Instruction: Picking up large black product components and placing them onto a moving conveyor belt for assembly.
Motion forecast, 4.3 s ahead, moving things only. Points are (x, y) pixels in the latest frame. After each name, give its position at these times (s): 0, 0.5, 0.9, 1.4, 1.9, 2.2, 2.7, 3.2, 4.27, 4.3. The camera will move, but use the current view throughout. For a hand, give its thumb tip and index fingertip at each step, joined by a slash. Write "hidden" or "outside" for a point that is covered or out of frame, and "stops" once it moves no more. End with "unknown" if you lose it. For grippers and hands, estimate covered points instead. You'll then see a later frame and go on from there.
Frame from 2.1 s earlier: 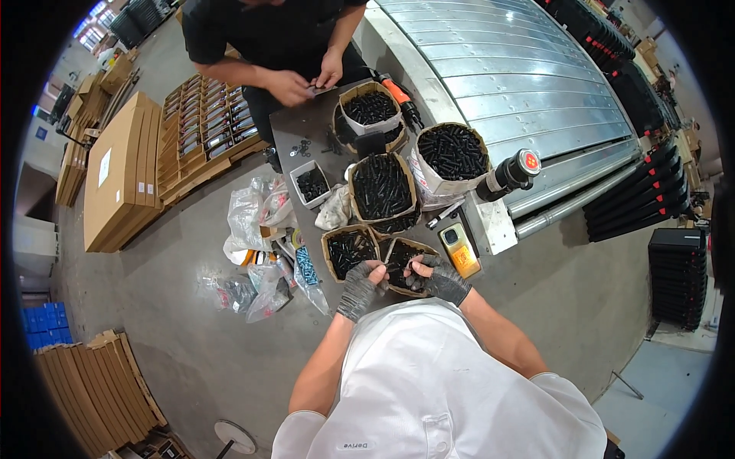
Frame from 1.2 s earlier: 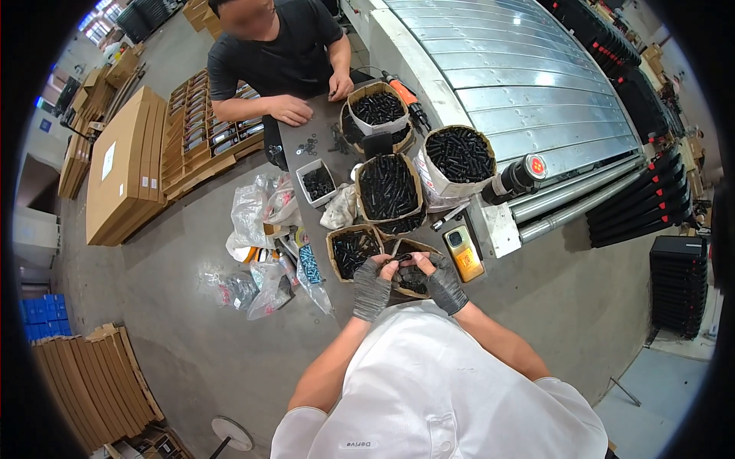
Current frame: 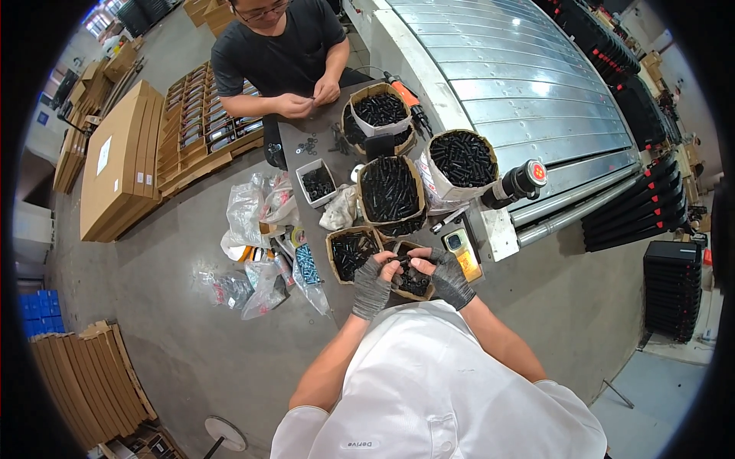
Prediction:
small black bolt: (402, 258) (399, 259) (398, 268) (404, 273) (405, 271) (404, 275) (372, 276) (361, 287) (398, 271) (398, 271)
left hand: (396, 262)/(396, 257) (385, 261)/(389, 257) (385, 268)/(389, 265) (391, 272)/(394, 272) (397, 272)/(401, 273) (396, 270)/(398, 273) (365, 267)/(378, 270) (354, 280)/(365, 281) (388, 268)/(393, 271) (389, 267)/(393, 271)
right hand: (415, 262)/(411, 256) (430, 259)/(415, 253) (432, 268)/(412, 261) (426, 271)/(418, 259) (417, 273)/(412, 269) (412, 272)/(406, 266) (410, 271)/(405, 264) (395, 283)/(389, 278) (406, 270)/(401, 268) (406, 270)/(402, 268)

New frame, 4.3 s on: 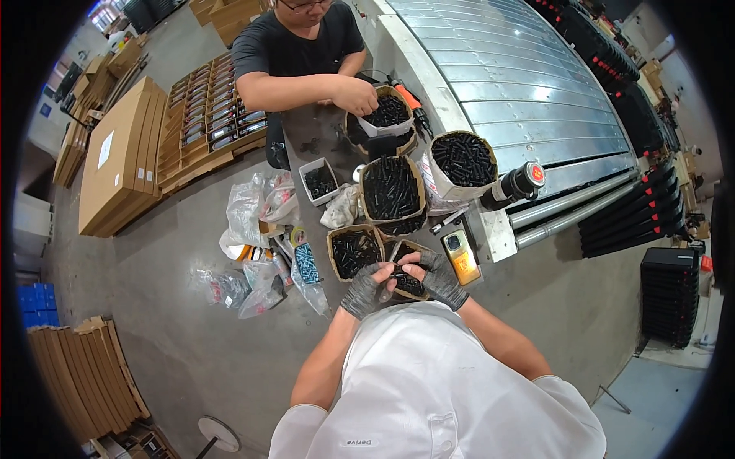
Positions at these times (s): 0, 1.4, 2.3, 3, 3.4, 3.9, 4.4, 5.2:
small black bolt: (399, 269) (398, 228) hidden hidden hidden hidden hidden hidden
left hand: (389, 265)/(394, 269) (391, 248)/(391, 234) (360, 279)/(357, 274) (445, 290)/(442, 287) (538, 273)/(536, 269) (596, 255)/(589, 253) (608, 214)/(608, 216) (616, 215)/(613, 215)
right hand: (407, 268)/(402, 265) (409, 221)/(405, 215) (410, 186)/(410, 179) (489, 300)/(486, 297) (556, 290)/(554, 296) (576, 295)/(573, 303) (598, 253)/(597, 259) (613, 249)/(613, 254)

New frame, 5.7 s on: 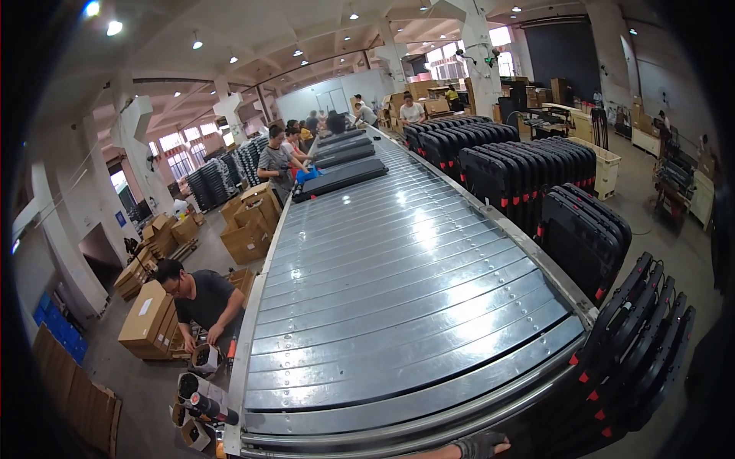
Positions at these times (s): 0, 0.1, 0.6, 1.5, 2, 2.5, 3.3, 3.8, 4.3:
black treadmill deck with white stripe: (651, 384) (651, 384) (651, 384) (608, 382) (600, 399) (605, 439) outside outside outside
left hand: (507, 445)/(507, 444) (524, 438)/(524, 436) (639, 402)/(638, 398) (683, 323)/(684, 310) (685, 324)/(680, 323) unknown
right hand: outside outside outside outside (642, 447)/(639, 450) (671, 396)/(668, 395) outside/(592, 458) outside outside

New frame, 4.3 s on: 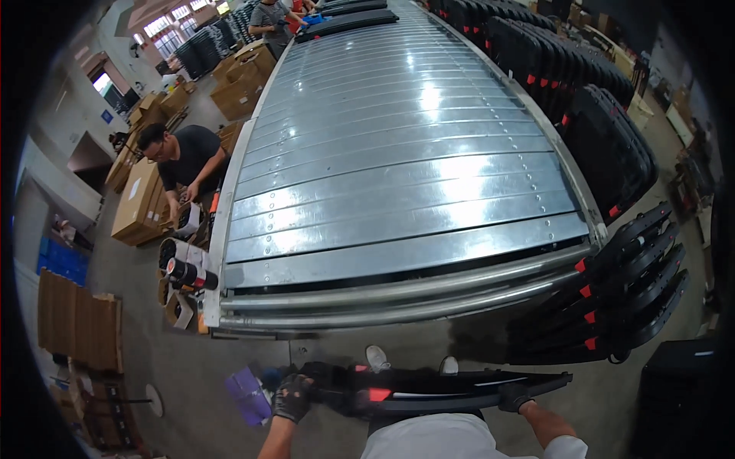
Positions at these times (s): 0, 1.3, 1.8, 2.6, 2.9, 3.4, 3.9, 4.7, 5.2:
black treadmill deck with white stripe: (425, 390) (394, 254) (391, 225) (399, 138) stops
plain black treadmill deck: (614, 327) (614, 327) (614, 327) (614, 327) (614, 327) (614, 327) (609, 318) (610, 346) (564, 387)
left hand: (308, 390)/(311, 384) (332, 342)/(350, 347) (317, 295)/(336, 294) (427, 289)/(427, 294) (461, 284)/(461, 287) (630, 311)/(629, 306) (682, 281)/(686, 264) (677, 329)/(680, 318) (642, 406)/(658, 385)
right hand: (501, 401)/(502, 396) (495, 329)/(478, 335) (493, 278)/(466, 275) (459, 315)/(453, 314) (500, 381)/(494, 377) (509, 426)/(507, 426) outside (622, 401)/(623, 398) (623, 406)/(625, 399)

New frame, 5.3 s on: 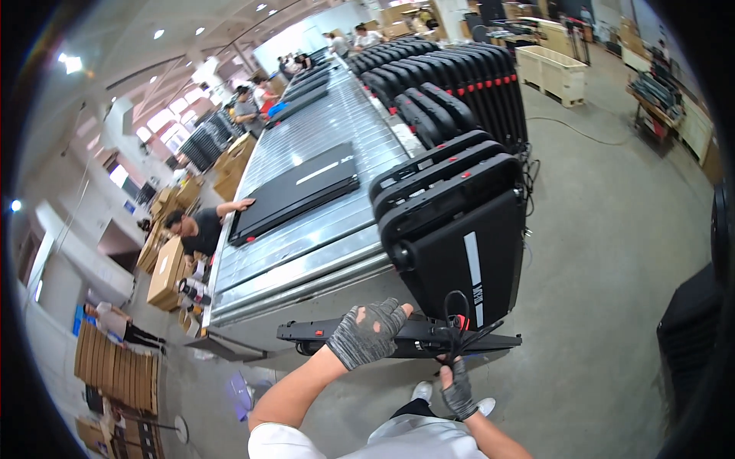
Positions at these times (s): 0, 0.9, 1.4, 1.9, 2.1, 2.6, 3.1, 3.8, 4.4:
plain black treadmill deck: (400, 339) (360, 365) (359, 357) (300, 346) (264, 322) (278, 276) (298, 277) (299, 265) (293, 265)
left hand: (389, 335)/(408, 309) (263, 348)/(267, 342) (258, 347)/(261, 340) (228, 341)/(230, 334) (202, 318)/(202, 314) (223, 273)/(222, 270) (265, 323)/(280, 322) (270, 300)/(280, 307) (284, 360)/(286, 365)
right hand: (443, 365)/(446, 356) (449, 366)/(452, 347) (431, 355)/(434, 351) (348, 342)/(356, 339) (285, 313)/(303, 298) (284, 231)/(284, 223) (345, 286)/(342, 292) (351, 262)/(355, 270) (330, 306)/(334, 312)

